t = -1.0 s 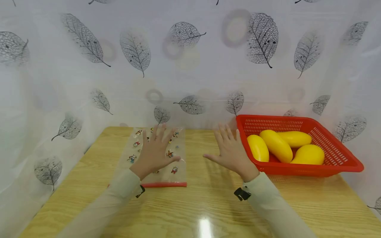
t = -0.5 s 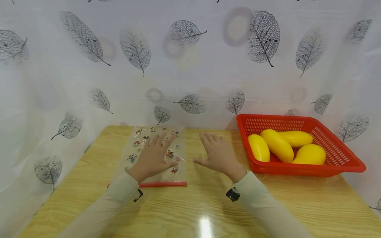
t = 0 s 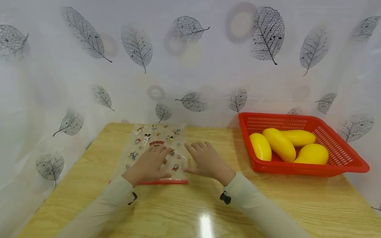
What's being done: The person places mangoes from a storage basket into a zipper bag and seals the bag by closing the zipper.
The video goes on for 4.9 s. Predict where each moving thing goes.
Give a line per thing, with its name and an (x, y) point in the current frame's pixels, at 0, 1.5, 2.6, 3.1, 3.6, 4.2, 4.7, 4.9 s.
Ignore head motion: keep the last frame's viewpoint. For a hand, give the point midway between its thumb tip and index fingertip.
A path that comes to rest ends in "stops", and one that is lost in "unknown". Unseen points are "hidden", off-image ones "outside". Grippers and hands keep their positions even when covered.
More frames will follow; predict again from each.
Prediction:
clear cartoon-print bag with red zipper: (155, 153) (156, 155) (165, 157) (173, 159) (175, 158) (176, 157) (170, 150) (168, 151)
left hand: (172, 162) (164, 178) (177, 181) (178, 178) (177, 168) (177, 162) stops
right hand: (185, 157) (180, 181) (202, 172) (211, 161) (215, 158) (209, 151) (207, 143) (205, 140)

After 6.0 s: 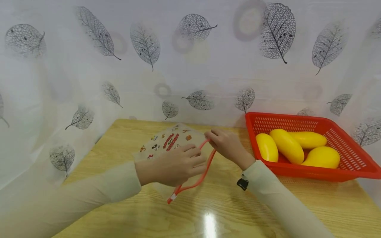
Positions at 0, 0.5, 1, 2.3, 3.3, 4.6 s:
clear cartoon-print bag with red zipper: (174, 158) (176, 157) (179, 155) (181, 156) (184, 154) (183, 162)
left hand: (197, 169) (187, 177) (188, 168) (191, 161) (195, 178) (197, 165)
right hand: (207, 138) (208, 138) (212, 134) (211, 163) (215, 161) (210, 160)

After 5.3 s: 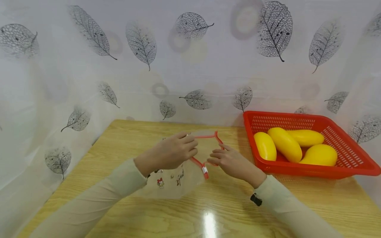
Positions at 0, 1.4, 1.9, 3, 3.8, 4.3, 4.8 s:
clear cartoon-print bag with red zipper: (177, 163) (184, 160) (183, 160) (183, 158) (183, 159) (186, 159) (187, 159)
left hand: (190, 153) (189, 165) (193, 165) (193, 166) (193, 168) stops
right hand: (212, 163) (210, 161) (211, 161) (243, 134) (272, 113) (282, 119) (288, 130)

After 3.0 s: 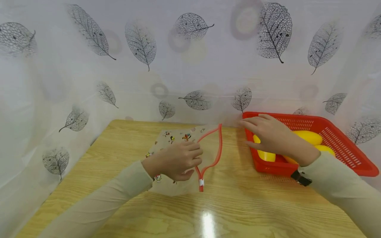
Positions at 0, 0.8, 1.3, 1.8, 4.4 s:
yellow mango: (286, 148) (286, 148) (286, 148) (286, 148) (282, 141)
right hand: (242, 135) (272, 114) (281, 120) (287, 131) (283, 138)

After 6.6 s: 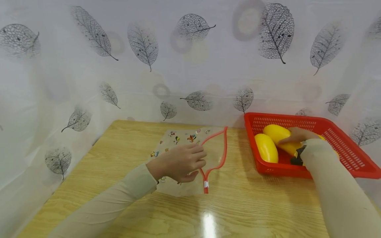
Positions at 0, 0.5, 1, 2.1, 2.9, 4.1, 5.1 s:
yellow mango: (282, 139) (285, 137) (286, 134) hidden (283, 124) (265, 128) (248, 140)

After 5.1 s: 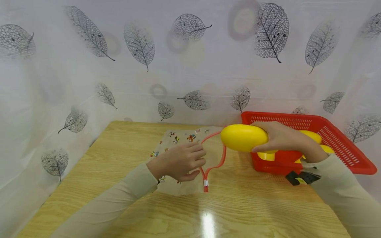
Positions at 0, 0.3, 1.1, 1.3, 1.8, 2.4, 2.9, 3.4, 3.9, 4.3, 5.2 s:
yellow mango: (245, 138) (243, 142) (235, 144) (233, 144) (227, 147) (221, 150) (219, 152) (215, 157) hidden hidden (179, 156)
left hand: (198, 168) (198, 168) (200, 167) (200, 167) (202, 166) (203, 166) (205, 166) (205, 165) (202, 165) (200, 162) (196, 164)
right hand: (248, 143) (247, 146) (240, 148) (238, 148) (233, 151) (225, 152) (223, 152) (222, 148) (222, 145) (223, 144) (219, 145)

